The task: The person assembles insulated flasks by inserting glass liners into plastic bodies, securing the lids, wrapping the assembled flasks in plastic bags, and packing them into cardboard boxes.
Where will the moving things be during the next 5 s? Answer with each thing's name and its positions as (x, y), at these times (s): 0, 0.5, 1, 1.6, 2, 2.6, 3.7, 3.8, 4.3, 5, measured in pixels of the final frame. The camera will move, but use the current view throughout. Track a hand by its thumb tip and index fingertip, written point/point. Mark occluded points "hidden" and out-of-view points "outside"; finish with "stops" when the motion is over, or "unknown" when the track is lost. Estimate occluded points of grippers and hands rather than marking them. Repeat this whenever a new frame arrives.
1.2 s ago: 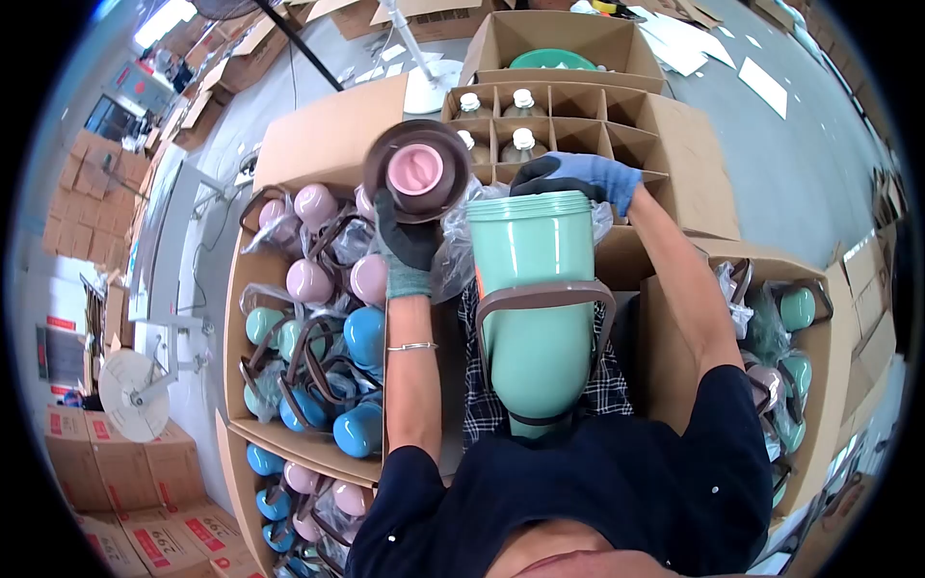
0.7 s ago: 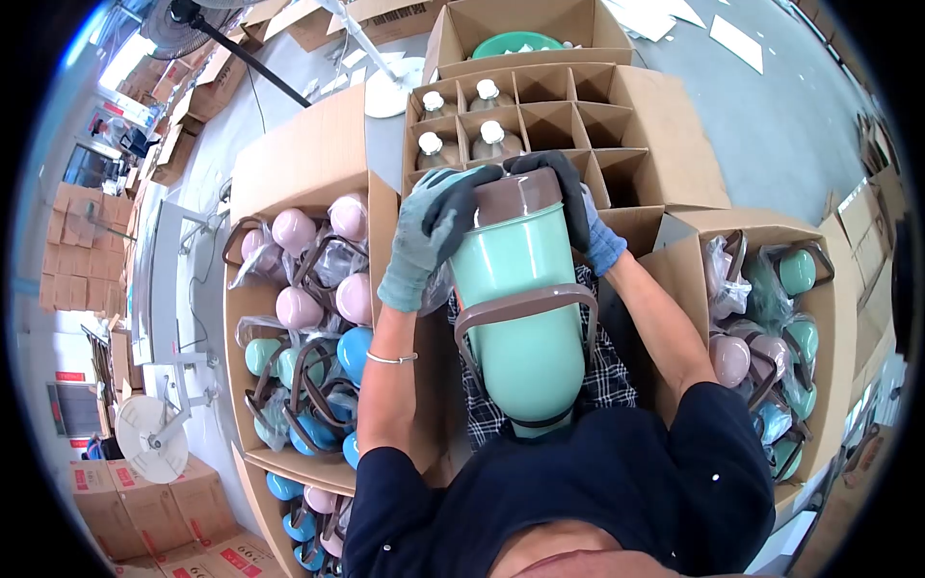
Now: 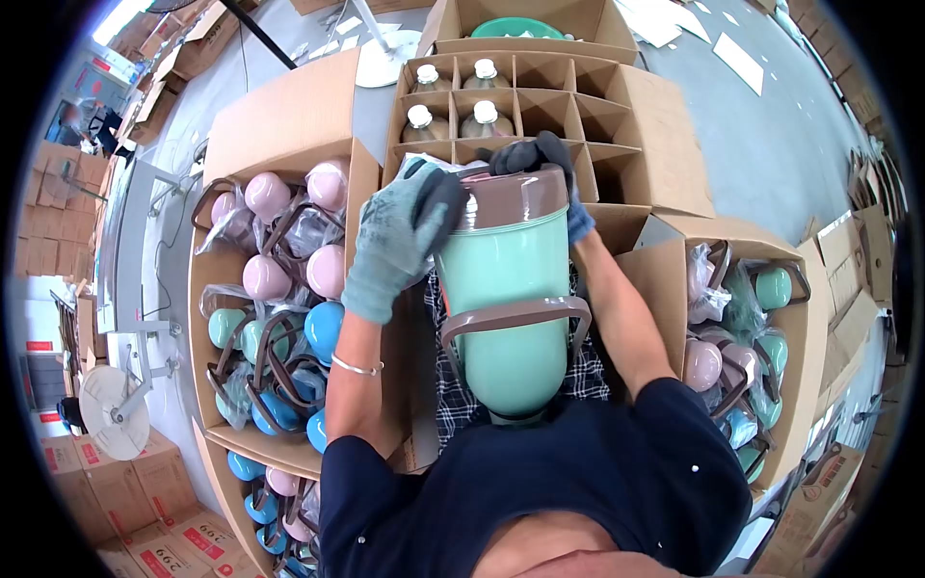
mint green flask body: (507, 306) (519, 350) (529, 368) (512, 328) (512, 329) (507, 317) (190, 270) (188, 284) (223, 284) (223, 284)
brown lid with pink center: (506, 195) (525, 254) (555, 272) (504, 213) (510, 213) (491, 218) hidden hidden hidden hidden
clear plastic bag: (426, 168) (426, 168) (426, 168) (426, 168) (448, 166) (481, 209) (179, 276) (173, 281) hidden hidden
pink flask with brown handle: (231, 214) (231, 214) (231, 214) (231, 214) (231, 214) (231, 214) (231, 214) (231, 214) (231, 214) (197, 219)
clear plastic bag: (231, 231) (231, 231) (231, 231) (231, 231) (231, 231) (231, 231) (231, 231) (231, 231) (231, 231) (195, 223)
left hand: (442, 199)/(442, 167) (450, 266)/(447, 249) (463, 361)/(468, 314) (412, 301)/(434, 306) (410, 183)/(431, 179) (394, 334)/(404, 314) (224, 305)/(207, 292) (164, 347)/(171, 306) (189, 265)/(195, 248) (165, 221)/(162, 221)
right hand: (539, 151)/(512, 163) (551, 342)/(544, 257) (556, 308)/(545, 267) (483, 228)/(484, 215) (470, 104)/(487, 128) (587, 362)/(569, 346) (190, 326)/(170, 305) (190, 338)/(175, 317) (313, 215)/(301, 194) (315, 211)/(307, 191)

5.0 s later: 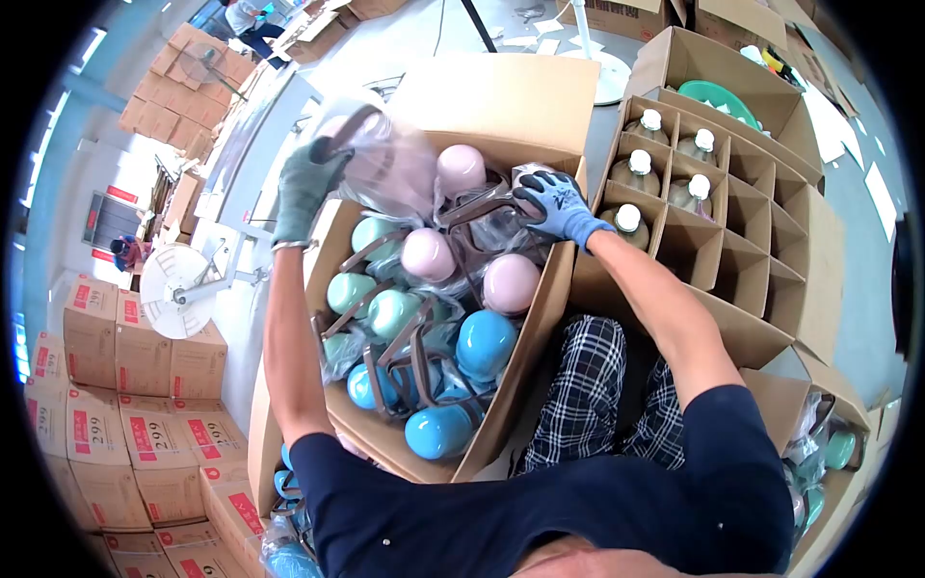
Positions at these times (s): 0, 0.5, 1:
pink flask with brown handle: (387, 168) (663, 338) (707, 433)
clear plastic bag: (390, 173) (659, 320) (732, 208)
left hand: (349, 153)/(342, 151) (569, 559)/(622, 516) (660, 494)/(695, 454)
right hand: (521, 218)/(519, 193) (685, 244)/(661, 236) (822, 189)/(810, 161)

